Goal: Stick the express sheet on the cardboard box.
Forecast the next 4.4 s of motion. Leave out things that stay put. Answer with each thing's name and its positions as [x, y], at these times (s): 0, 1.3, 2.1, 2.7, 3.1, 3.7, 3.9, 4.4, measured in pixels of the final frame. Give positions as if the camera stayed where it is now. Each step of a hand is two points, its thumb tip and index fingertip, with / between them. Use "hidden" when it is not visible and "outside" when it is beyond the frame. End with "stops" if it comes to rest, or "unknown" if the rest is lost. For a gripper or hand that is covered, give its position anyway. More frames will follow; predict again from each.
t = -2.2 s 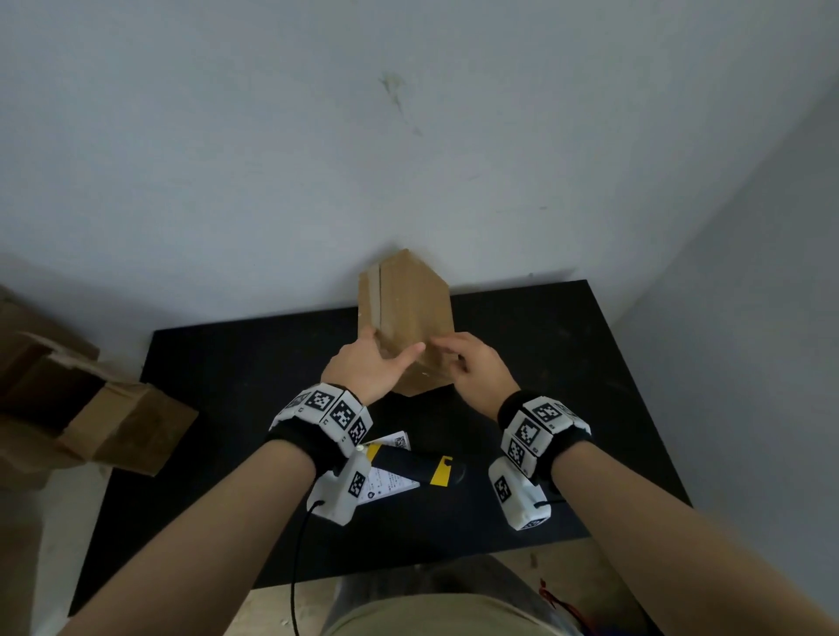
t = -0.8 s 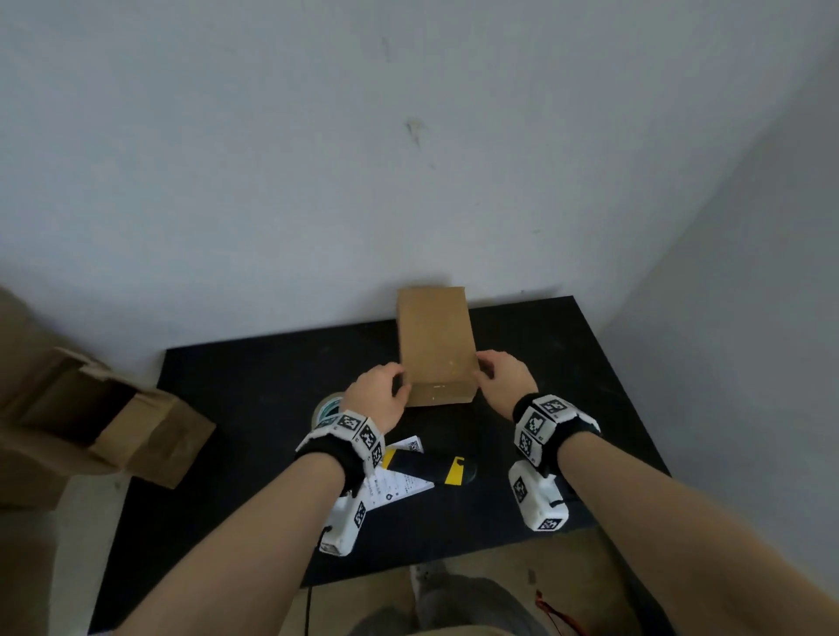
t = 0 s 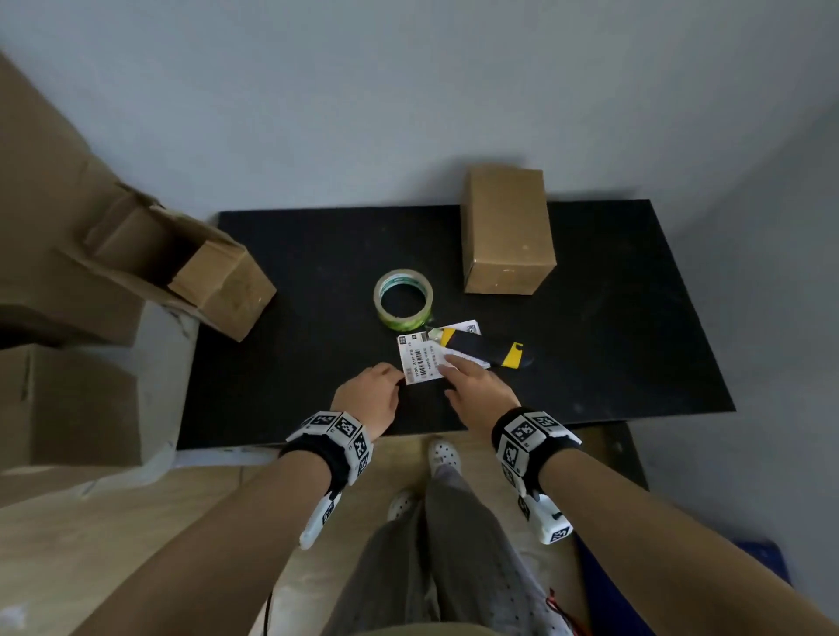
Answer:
white printed express label: [438, 351] [435, 366] [416, 362] [411, 366] [442, 334] [447, 309] [447, 312] [436, 324]
left hand: [398, 383]/[406, 370] [415, 367]/[401, 346] [388, 349]/[384, 356] [396, 347]/[381, 353] [408, 330]/[408, 317] [422, 302]/[427, 304] [436, 302]/[440, 304] [456, 299]/[454, 305]
right hand: [446, 385]/[438, 358] [456, 384]/[442, 353] [459, 378]/[442, 347] [415, 348]/[411, 340] [456, 312]/[457, 305] [458, 297]/[459, 284] [441, 308]/[444, 286] [457, 312]/[451, 311]

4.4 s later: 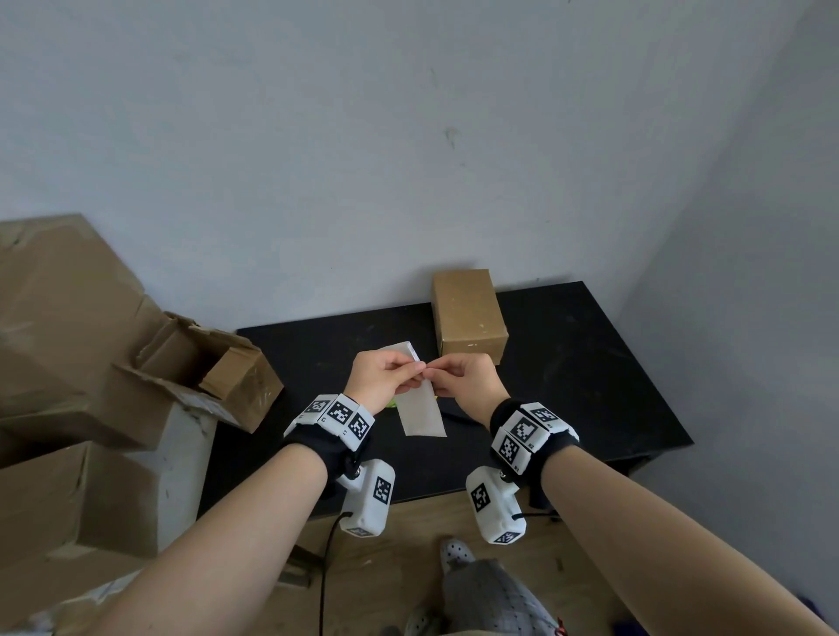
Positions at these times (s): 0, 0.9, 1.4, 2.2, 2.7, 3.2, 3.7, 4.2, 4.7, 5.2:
white printed express label: [416, 391] [433, 388] [458, 395] [448, 382] [441, 342] [448, 299] [463, 294] [465, 304] stops
blank white backing paper strip: [418, 397] [413, 392] [401, 418] [399, 455] stops
left hand: [423, 362]/[423, 368] [396, 381]/[393, 378] [381, 403]/[379, 399] [373, 387]/[370, 374] [446, 346]/[440, 342] [430, 300]/[436, 297] [456, 317]/[451, 291] [460, 321]/[442, 295] stops
right hand: [426, 373]/[422, 373] [452, 371]/[448, 371] [476, 381]/[473, 381] [464, 366]/[462, 367] [453, 332]/[447, 335] [472, 297]/[469, 294] [479, 309]/[485, 298] [480, 320]/[488, 306] stops

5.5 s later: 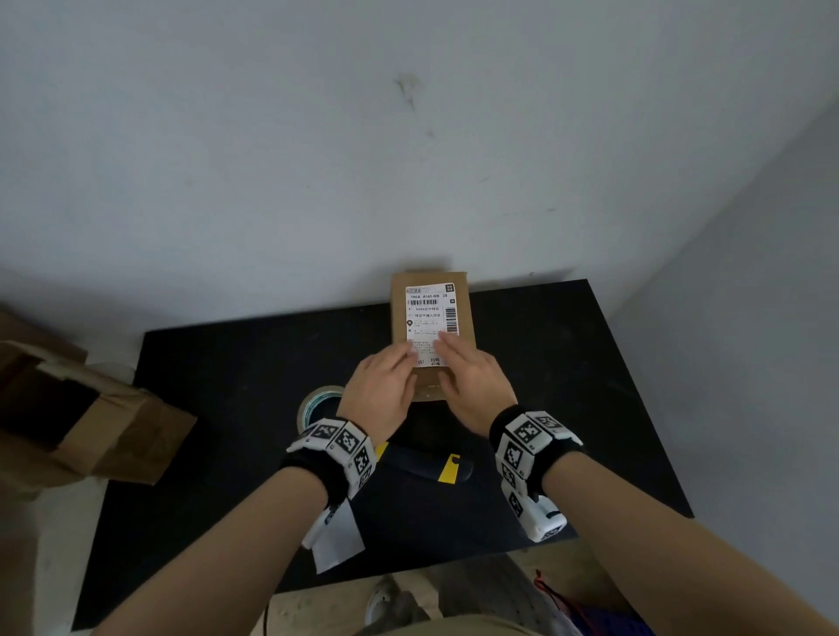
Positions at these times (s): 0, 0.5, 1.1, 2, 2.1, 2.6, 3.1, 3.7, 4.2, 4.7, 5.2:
left hand: [414, 377]/[417, 355] [417, 393]/[417, 355] [424, 351]/[422, 320] [427, 336]/[417, 282] [426, 335]/[423, 287] [417, 375]/[430, 335] [407, 394]/[415, 370] [413, 379]/[422, 354] [415, 387]/[422, 354] [436, 318]/[426, 281] [422, 365]/[415, 286]
right hand: [440, 370]/[435, 338] [450, 387]/[461, 346] [440, 353]/[445, 318] [442, 312]/[442, 280] [444, 314]/[444, 281] [437, 323]/[431, 290] [436, 386]/[425, 349] [458, 389]/[452, 352] [452, 326]/[448, 294] [453, 315]/[448, 283] [445, 362]/[449, 285]

